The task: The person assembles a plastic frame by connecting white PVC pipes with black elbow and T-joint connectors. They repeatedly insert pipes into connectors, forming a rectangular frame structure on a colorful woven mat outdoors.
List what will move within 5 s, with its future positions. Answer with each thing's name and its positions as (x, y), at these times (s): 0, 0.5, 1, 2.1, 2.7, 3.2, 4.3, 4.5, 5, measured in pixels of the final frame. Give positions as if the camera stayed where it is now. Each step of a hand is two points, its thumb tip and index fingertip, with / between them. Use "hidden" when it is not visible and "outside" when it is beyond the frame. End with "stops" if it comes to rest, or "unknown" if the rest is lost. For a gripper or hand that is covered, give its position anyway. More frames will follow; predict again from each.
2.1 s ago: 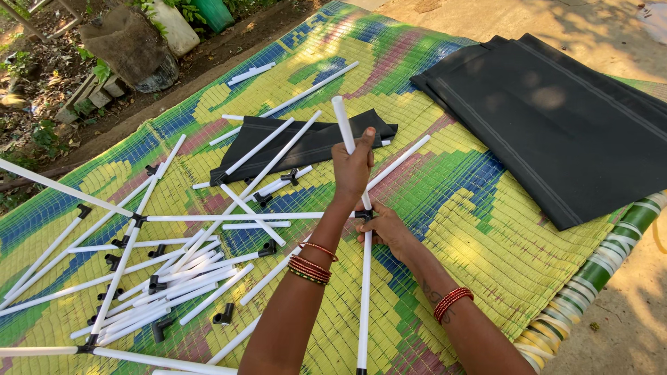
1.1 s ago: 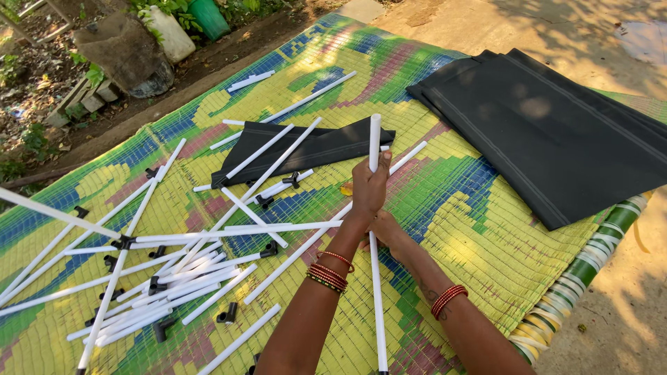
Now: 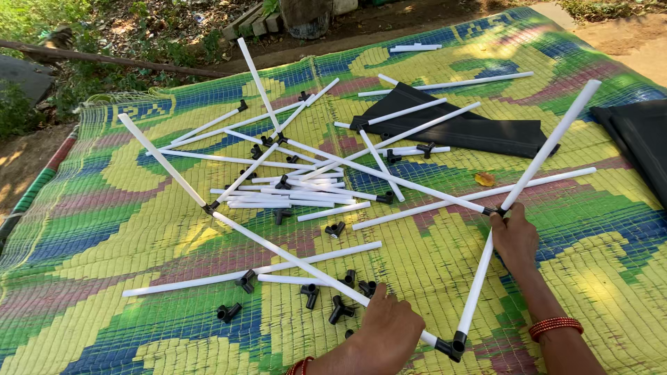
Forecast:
white pipe frame with black corner connectors: (386, 176) (473, 154) (510, 163) (519, 156) stops
short white pipe: (550, 144) outside outside hidden hidden hidden outside stops
short white pipe: hidden hidden hidden hidden hidden (283, 201) (375, 213) (444, 245) (473, 238)
left hand: (404, 338)/(406, 343) (467, 311)/(468, 317) (450, 296)/(480, 277) (316, 228)/(306, 205) (320, 224)/(315, 225) (318, 213)/(311, 199) (342, 205)/(344, 191) (422, 236)/(424, 222) (464, 234)/(462, 215)
right hand: (493, 215)/(505, 211) (597, 215)/(608, 210) (616, 248)/(623, 259) (473, 250)/(487, 247) (479, 251)/(494, 251) (478, 246)/(492, 245) (474, 246)/(482, 245) (467, 249)/(464, 252) (468, 249)/(466, 252)

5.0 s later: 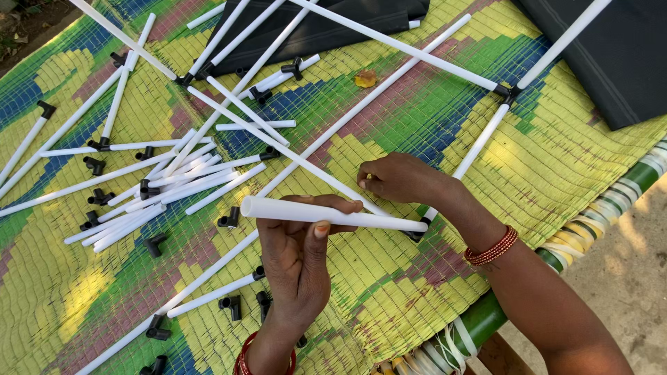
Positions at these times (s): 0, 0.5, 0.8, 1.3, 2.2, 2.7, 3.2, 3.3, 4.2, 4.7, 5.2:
white pipe frame with black corner connectors: (394, 44) (394, 44) (394, 44) (394, 44) (359, 50) (371, 61) (333, 69) (337, 67) (340, 51) stops
short white pipe: (568, 37) (568, 37) (568, 37) (568, 37) outside (566, 10) (503, 25) (511, 22) (511, 23) (517, 25) (517, 25)
short white pipe: (333, 216) (393, 167) (400, 186) (413, 242) (241, 162) (221, 223) (269, 207) (276, 193) (354, 187) (366, 204) (366, 204)
left hand: (318, 220)/(309, 195) (390, 191)/(387, 167) (413, 219)/(416, 203) (410, 251)/(426, 233) (301, 211)/(302, 193) (295, 232)/(294, 260) (322, 239)/(307, 261) (325, 228)/(324, 246) (99, 253)/(86, 243) (232, 246)/(213, 216) (182, 242)/(161, 227)
right hand: (367, 186)/(368, 188) (358, 203)/(373, 196) (350, 198)/(357, 198) (346, 206)/(357, 197) (316, 256)/(321, 219) (325, 258)/(337, 257) (337, 262)/(346, 259) (333, 258)/(336, 256) (366, 265)/(373, 243) (380, 267)/(353, 228) (392, 135)/(384, 149)

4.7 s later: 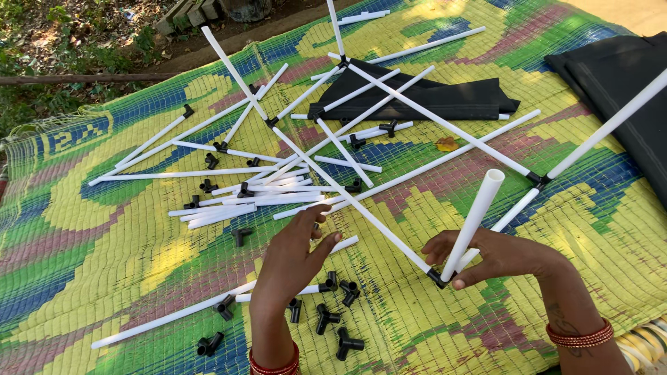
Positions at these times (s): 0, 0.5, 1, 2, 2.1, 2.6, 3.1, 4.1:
short white pipe: (470, 225) (470, 225) (470, 225) (470, 225) (470, 225) (470, 225) (468, 224) (456, 228)
black plastic pipe connector: (307, 227) (307, 227) (309, 221) (280, 252) (280, 252) (280, 252) (280, 252) hidden
black plastic pipe connector: (349, 292) (349, 292) (349, 292) (347, 293) (350, 288) (444, 156) (498, 154) (476, 166)
left hand: (340, 233)/(326, 208) (282, 227)/(266, 212) (313, 227)/(309, 222) (359, 293)/(345, 275) (350, 282)/(346, 274) (447, 180)/(453, 155) (476, 190)/(500, 176) (455, 163)/(471, 155)
right hand: (452, 289)/(425, 255) (480, 184)/(468, 195) (456, 199)/(448, 211) (457, 202)/(442, 223) (458, 206)/(441, 227) (486, 212)/(436, 241) (477, 215)/(433, 248) (464, 221)/(429, 252)

